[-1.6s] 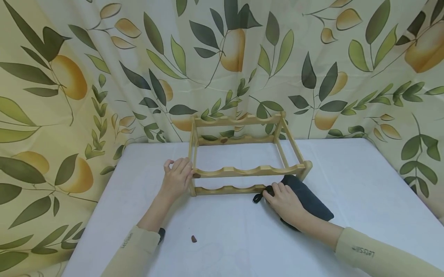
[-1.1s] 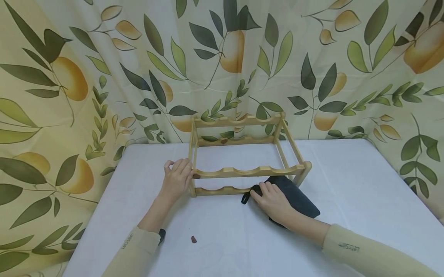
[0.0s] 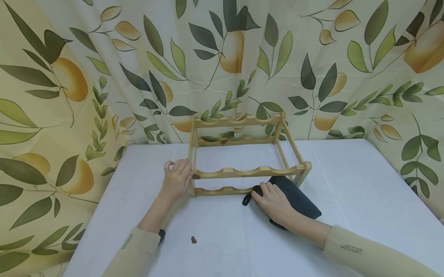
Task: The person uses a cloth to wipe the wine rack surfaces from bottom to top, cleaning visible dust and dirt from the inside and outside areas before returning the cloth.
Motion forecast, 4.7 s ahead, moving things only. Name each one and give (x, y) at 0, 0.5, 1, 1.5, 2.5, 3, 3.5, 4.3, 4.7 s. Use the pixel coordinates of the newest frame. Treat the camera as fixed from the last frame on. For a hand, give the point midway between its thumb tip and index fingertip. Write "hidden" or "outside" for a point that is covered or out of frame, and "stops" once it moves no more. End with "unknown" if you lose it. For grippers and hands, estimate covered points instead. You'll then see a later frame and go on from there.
dark navy cloth: (292, 199) (305, 201) (300, 202) (290, 199) (297, 207) (297, 208) (300, 210) (298, 207) (291, 204)
wooden wine rack: (244, 155) (244, 155) (244, 155) (244, 155) (244, 155) (244, 155) (244, 155) (261, 161) (263, 160)
left hand: (200, 169) (200, 169) (201, 169) (200, 169) (201, 170) (201, 170) (201, 171) (217, 176) (219, 176)
right hand: (264, 195) (279, 195) (271, 198) (262, 195) (267, 201) (266, 204) (268, 206) (266, 204) (260, 203)

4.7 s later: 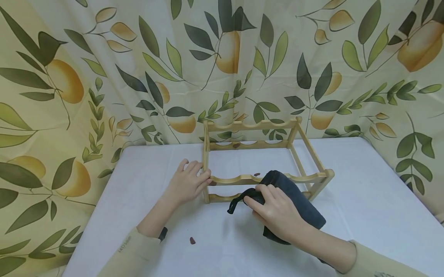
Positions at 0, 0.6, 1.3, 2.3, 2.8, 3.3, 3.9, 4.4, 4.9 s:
dark navy cloth: (289, 203) (268, 194) (242, 183) (240, 182) (245, 184) (242, 185) (239, 184) (245, 186) (239, 185)
left hand: (217, 176) (212, 150) (215, 149) (213, 150) stops
right hand: (258, 202) (240, 197) (217, 193) (214, 188) (223, 187) (216, 191) (214, 190) (220, 191) (215, 194)

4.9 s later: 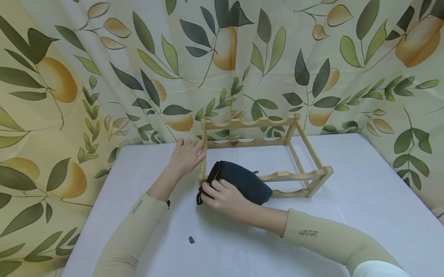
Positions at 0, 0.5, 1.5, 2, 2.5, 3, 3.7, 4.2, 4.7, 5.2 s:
dark navy cloth: (238, 184) (246, 187) (237, 188) (237, 189) (226, 187) (237, 188) (239, 187) (247, 189) (272, 181) (296, 174)
right hand: (213, 193) (221, 196) (214, 203) (214, 204) (203, 203) (214, 201) (216, 201) (222, 204) (244, 195) (262, 186)

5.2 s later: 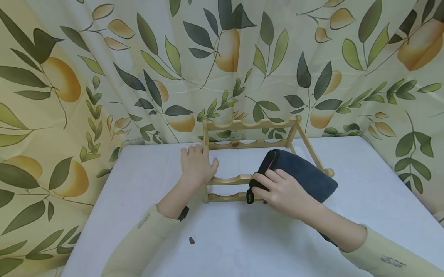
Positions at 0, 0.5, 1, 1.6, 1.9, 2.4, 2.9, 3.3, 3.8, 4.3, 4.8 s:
dark navy cloth: (297, 176) (307, 174) (333, 157) (363, 150) (360, 146) (334, 133) (298, 125) (275, 130) (255, 139) (244, 145) (240, 147)
wooden wine rack: (259, 159) (259, 159) (260, 159) (257, 163) (256, 165) stops
left hand: (218, 154) (224, 171) (225, 175) (221, 179) (218, 182) (216, 185) stops
right hand: (263, 187) (274, 185) (294, 163) (320, 149) (316, 146) (293, 139) (268, 140) (253, 144) (241, 154) (234, 161) (230, 163)

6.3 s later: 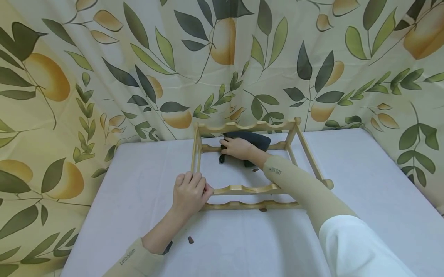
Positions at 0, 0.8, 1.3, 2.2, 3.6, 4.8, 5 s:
dark navy cloth: (245, 145) (252, 147) (248, 146) (254, 147) (250, 146) (241, 148) (237, 149)
right hand: (235, 152) (238, 152) (234, 151) (240, 152) (235, 151) (228, 154) (225, 157)

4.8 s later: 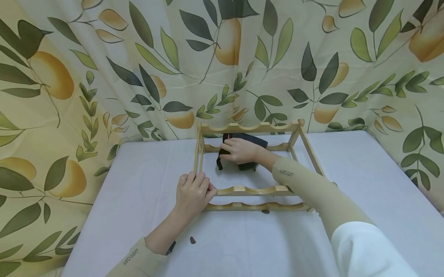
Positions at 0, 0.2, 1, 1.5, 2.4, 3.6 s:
dark navy cloth: (243, 148) (240, 150) (247, 133) (262, 122) (312, 127) (377, 206)
wooden wine rack: (258, 165) (258, 165) (258, 165) (254, 158) stops
left hand: (213, 183) (214, 183) (214, 183) (214, 175) stops
right hand: (231, 155) (228, 158) (237, 146) (249, 134) (298, 136) (359, 184)

